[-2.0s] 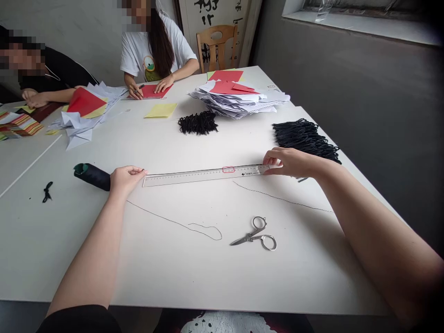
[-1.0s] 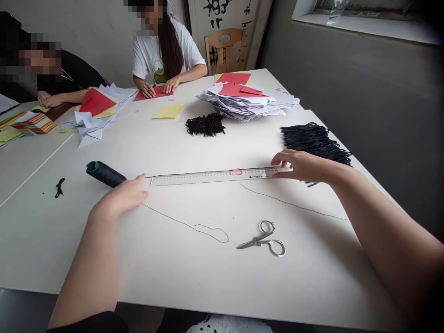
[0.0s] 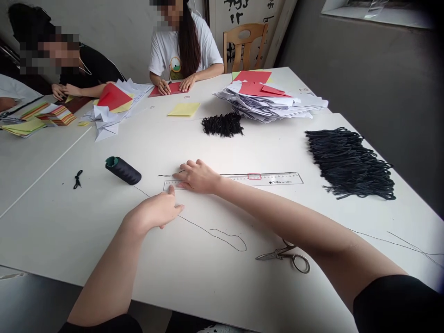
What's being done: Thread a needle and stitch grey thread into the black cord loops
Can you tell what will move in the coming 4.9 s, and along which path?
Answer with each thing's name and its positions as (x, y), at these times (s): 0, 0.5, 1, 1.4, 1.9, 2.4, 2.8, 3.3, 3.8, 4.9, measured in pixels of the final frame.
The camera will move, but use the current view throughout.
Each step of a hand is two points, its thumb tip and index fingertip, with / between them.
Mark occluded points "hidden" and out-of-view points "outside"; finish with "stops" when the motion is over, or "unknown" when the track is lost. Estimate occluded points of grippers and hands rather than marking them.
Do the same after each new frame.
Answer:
single black cord: (228, 175) (235, 174) (231, 173) (230, 174) (230, 174) (229, 174) (227, 171) (231, 154) (231, 156) (239, 160)
dark thread spool with green core: (123, 170) (123, 170) (123, 170) (123, 170) (123, 170) (123, 170) (123, 170) (123, 170) hidden (166, 179)
thin grey spool thread: (210, 233) (210, 233) (210, 233) (210, 233) (210, 233) (210, 233) (210, 233) (210, 233) (210, 233) (196, 227)
left hand: (181, 207)/(167, 186) (182, 208)/(168, 185) (174, 185)/(166, 176) (171, 182)/(168, 169) (176, 176)/(168, 168) (178, 173)/(169, 166) (176, 166)/(170, 160) (176, 155)/(165, 145) unknown
right hand: (178, 187)/(176, 176) (189, 189)/(183, 178) (211, 193)/(207, 172) (255, 213)/(247, 189) (257, 215)/(250, 190) (287, 183)/(287, 174) (288, 170)/(295, 164) (291, 160)/(304, 147) (278, 169)/(273, 154) (198, 215)/(198, 202)

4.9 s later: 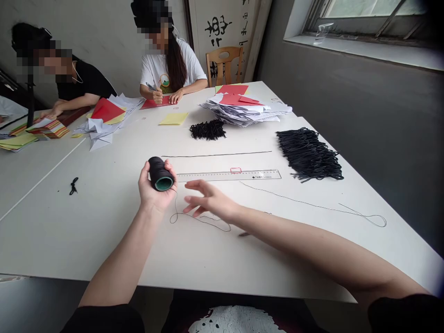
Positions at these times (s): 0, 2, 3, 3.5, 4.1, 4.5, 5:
dark thread spool with green core: (160, 175) (120, 171) stops
thin grey spool thread: (187, 216) hidden (201, 217) (196, 218) (174, 199) (195, 219) (204, 214)
left hand: (150, 162)/(164, 160) (140, 157)/(125, 145) (204, 177)/(200, 181) (118, 173)/(112, 159) (229, 195)/(225, 193) (218, 188)/(216, 192) (213, 179)/(214, 181)

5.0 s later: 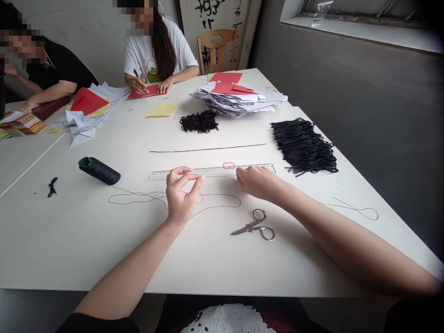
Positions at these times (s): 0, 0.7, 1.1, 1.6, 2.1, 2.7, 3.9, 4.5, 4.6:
thin grey spool thread: (194, 214) (169, 205) stops
loose length of grey thread: (336, 205) (330, 200) (335, 190) (311, 191) (301, 191) (294, 195) (286, 190) stops
sewing needle: hidden hidden (229, 172) (225, 174) (226, 174) (225, 174) (223, 178) stops
left hand: (202, 177)/(203, 179) (224, 172)/(223, 174) (225, 174)/(227, 174) (223, 170)/(221, 176) (224, 173)/(226, 177) (222, 172)/(224, 175) (224, 178)/(225, 183) stops
right hand: (244, 178)/(243, 180) (237, 178)/(237, 175) (236, 166)/(237, 169) (225, 168)/(229, 174) (227, 165)/(230, 169) (228, 172)/(229, 172) (223, 172)/(218, 181) stops

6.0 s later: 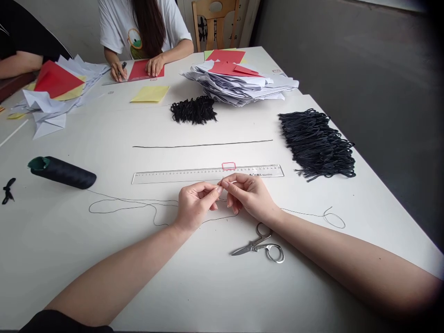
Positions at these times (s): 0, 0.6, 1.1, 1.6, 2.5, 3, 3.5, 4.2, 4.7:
loose length of grey thread: (309, 214) (310, 215) (310, 216) (311, 215) (254, 207) (257, 166) (287, 159) (263, 162) (258, 160)
sewing needle: (221, 187) (222, 187) (222, 189) (220, 189) (226, 188) (226, 191) (230, 197) (226, 194) (231, 194)
left hand: (223, 188)/(223, 195) (224, 188)/(224, 195) (224, 189)/(223, 198) (224, 188)/(224, 196) (226, 188)/(226, 192) (226, 191)/(225, 197) (230, 198)/(230, 204) (227, 194)/(226, 199) (232, 195)/(232, 199)
right hand: (222, 181)/(222, 190) (222, 180)/(220, 189) (221, 181)/(223, 189) (221, 183)/(214, 189) (230, 169)/(235, 177) (328, 99)/(343, 105) (427, 61)/(429, 71) (231, 196)/(224, 192) (247, 183)/(242, 186)

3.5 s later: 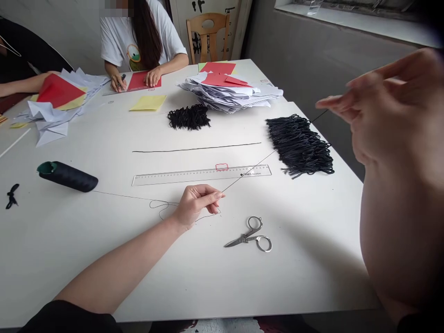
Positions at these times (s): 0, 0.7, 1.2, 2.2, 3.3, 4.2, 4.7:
small metal scissors: (248, 238) (248, 238) (248, 238) (248, 238) (248, 238) (249, 226) (246, 222)
loose length of grey thread: (267, 157) (248, 161) (244, 160) (238, 175) (243, 177) (240, 179) (239, 179)
left hand: (222, 194)/(222, 199) (219, 190)/(219, 195) (223, 190)/(224, 195) (234, 198)/(231, 202) (230, 200)/(227, 206) stops
right hand: (361, 80)/(362, 88) (222, 191)/(216, 189) (235, 179)/(232, 183) (248, 165)/(243, 172) unknown

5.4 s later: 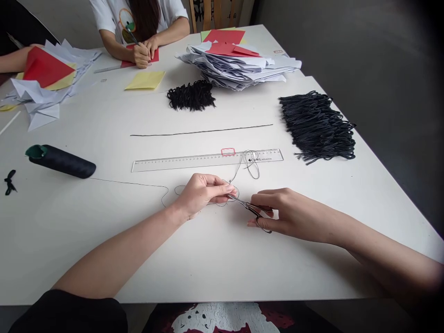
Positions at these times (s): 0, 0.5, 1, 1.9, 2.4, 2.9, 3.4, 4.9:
small metal scissors: (250, 207) (264, 213) (249, 215) stops
thin grey spool thread: (163, 199) (163, 199) (163, 199) (163, 199) (163, 199) (163, 199) (168, 218) (178, 220)
loose length of grey thread: (250, 163) (249, 163) (252, 164) (240, 165) (214, 162) (185, 159) (190, 161) (180, 157)
sewing needle: (230, 185) (230, 184) (232, 180) (162, 121) (172, 132) (184, 144) (199, 158) (220, 165)
left hand: (237, 186)/(236, 192) (237, 185)/(235, 191) (236, 181)/(237, 177) (159, 119)/(157, 122) unknown
right hand: (253, 221)/(267, 220) (272, 218)/(262, 215) (238, 190)/(235, 191) (396, 154)/(391, 168) unknown

